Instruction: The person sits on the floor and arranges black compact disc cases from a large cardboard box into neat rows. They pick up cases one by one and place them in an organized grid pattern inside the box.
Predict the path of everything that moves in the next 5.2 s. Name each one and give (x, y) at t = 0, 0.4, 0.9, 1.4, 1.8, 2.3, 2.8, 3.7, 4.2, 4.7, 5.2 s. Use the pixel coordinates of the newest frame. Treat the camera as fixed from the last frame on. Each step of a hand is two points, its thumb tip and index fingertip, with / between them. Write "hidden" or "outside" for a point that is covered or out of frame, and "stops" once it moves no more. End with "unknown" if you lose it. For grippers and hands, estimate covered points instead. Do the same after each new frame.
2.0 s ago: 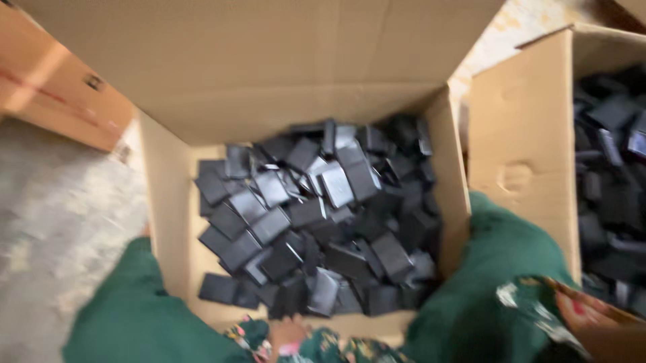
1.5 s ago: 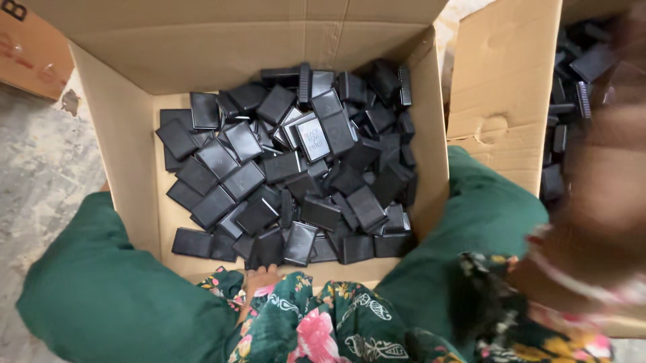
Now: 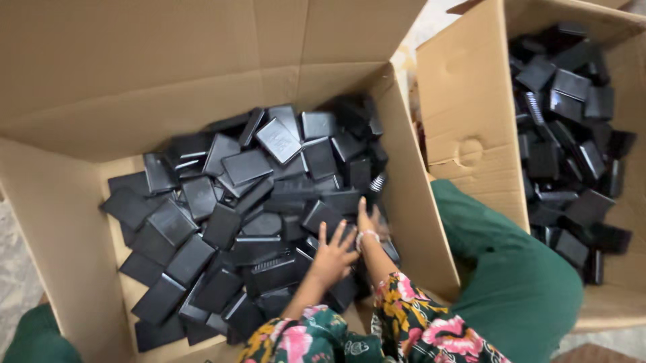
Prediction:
black plastic case: hidden hidden hidden hidden hidden (341, 279) (341, 269) (339, 283) (339, 287) (389, 264) (389, 271)
left hand: (351, 275)/(357, 251) (195, 208)/(166, 184) (360, 303)/(367, 290) (198, 220)/(192, 201) (344, 286)/(357, 258) (317, 283)/(323, 268) (347, 303)/(355, 270) (351, 293)/(343, 266) (333, 291)/(332, 262) (393, 278)/(369, 247) (411, 282)/(404, 265)
right hand: (362, 195)/(378, 202) (207, 178)/(217, 168) (376, 241)/(397, 247) (215, 228)/(217, 213) (365, 230)/(379, 225) (363, 224)/(389, 221) (377, 249)/(368, 213) (376, 283)/(367, 246) (383, 291)/(364, 266) unknown

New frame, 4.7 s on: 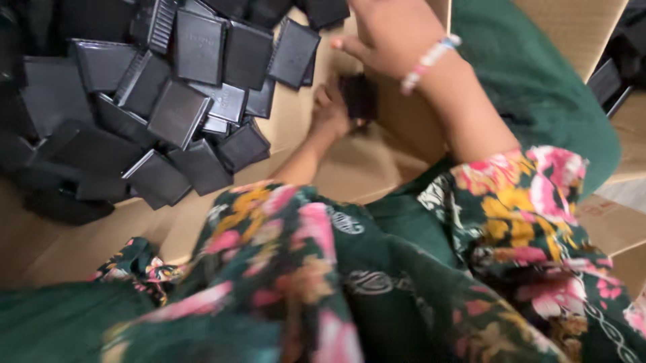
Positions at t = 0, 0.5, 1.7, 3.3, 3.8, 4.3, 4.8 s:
black plastic case: (357, 97) (355, 103) (352, 115) (371, 116) stops
left hand: (362, 113)/(335, 73) (381, 120)/(377, 98) (376, 146)/(362, 120) (325, 118)/(321, 88) (291, 68)/(287, 61) (333, 118)/(327, 78) (305, 124)/(299, 95)

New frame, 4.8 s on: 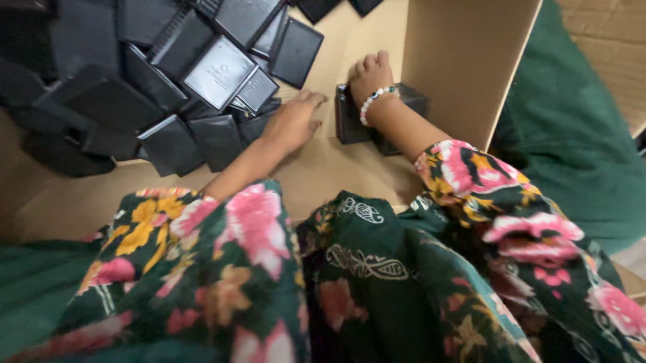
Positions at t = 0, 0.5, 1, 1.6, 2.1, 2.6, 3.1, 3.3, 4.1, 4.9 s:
black plastic case with logo: (219, 73) (175, 93) (123, 131) stops
black plastic case: (352, 117) (357, 120) (357, 120) (357, 120) (351, 144) (346, 143) (341, 142) (345, 152) (360, 150) (360, 150)
bunch of black plastic cases: hidden hidden hidden (267, 95) (381, 76) (344, 115) (369, 116) (344, 105) hidden hidden
left hand: (322, 119)/(323, 89) (256, 134)/(260, 85) (250, 154)/(240, 111) (238, 147)/(241, 117) (364, 124)/(327, 89) (334, 149)/(336, 82) (365, 145)/(326, 81) (358, 174)/(334, 113) (332, 144)/(310, 97) (265, 141)/(259, 104)
right hand: (354, 84)/(356, 66) (292, 80)/(304, 20) (336, 78)/(333, 52) (263, 114)/(272, 57) (388, 88)/(395, 39) (343, 122)/(342, 80) (369, 119)/(360, 76) (344, 123)/(325, 106) unknown

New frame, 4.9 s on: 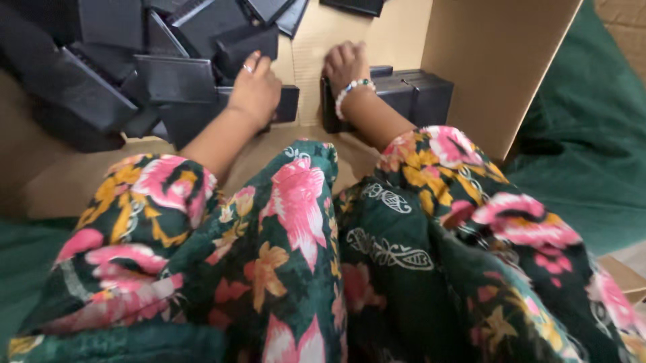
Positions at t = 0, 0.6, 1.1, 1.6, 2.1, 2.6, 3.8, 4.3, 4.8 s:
black plastic case: (283, 103) (339, 106) (345, 110) (349, 114) stops
black plastic case: hidden hidden hidden hidden hidden hidden (360, 39) (367, 27) (389, 56)
bunch of black plastic cases: hidden hidden hidden hidden hidden hidden (397, 4) outside outside
left hand: (279, 117)/(274, 79) (345, 111)/(320, 87) (352, 122)/(319, 91) (357, 118)/(338, 85) (286, 16)/outside (298, 20)/outside (378, 39)/outside (372, 20)/outside (394, 58)/(362, 26)
right hand: (334, 87)/(323, 52) (346, 30)/outside (336, 24)/outside (355, 53)/(382, 0) (346, 62)/outside (320, 36)/outside (381, 10)/outside unknown

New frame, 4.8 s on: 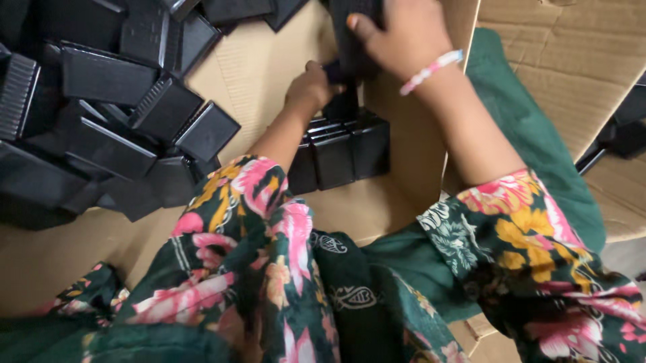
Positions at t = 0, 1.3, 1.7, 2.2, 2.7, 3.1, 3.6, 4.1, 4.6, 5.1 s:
black plastic case: (340, 93) (354, 82) (348, 83) (347, 83) (347, 83) (364, 86) stops
bunch of black plastic cases: (355, 35) (366, 30) (351, 49) hidden hidden hidden hidden hidden hidden hidden
black plastic case: hidden hidden hidden hidden hidden (273, 30) (293, 20) (319, 82) stops
left hand: (348, 91)/(314, 63) (358, 92)/(349, 46) (370, 91)/(330, 53) (311, 43)/(299, 35) (182, 45)/(226, 52) (358, 88)/(342, 70) (284, 28)/outside (318, 82)/(299, 73) (270, 31)/outside (312, 47)/(292, 51)
right hand: (356, 25)/outside (380, 42)/outside (350, 30)/(355, 10) outside unknown

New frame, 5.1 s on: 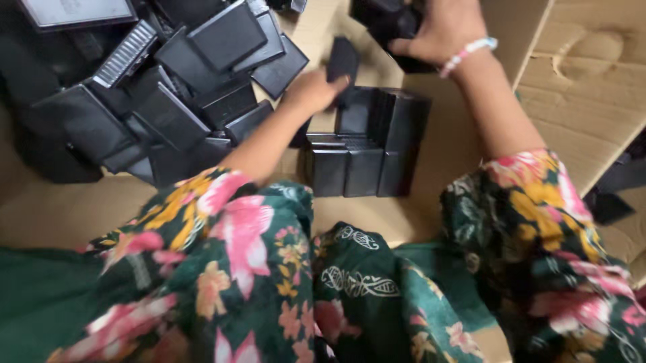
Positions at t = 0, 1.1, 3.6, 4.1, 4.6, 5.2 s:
black plastic case: (358, 113) (357, 118) (365, 122) (365, 122) (375, 117) (367, 123)
left hand: (352, 80)/(331, 80) (339, 122)/(323, 105) (313, 130)/(316, 107) (290, 66)/(266, 6) (384, 119)/(354, 72) (330, 94)/(303, 50)
right hand: (388, 46)/(410, 8) (387, 70)/(398, 48) unknown

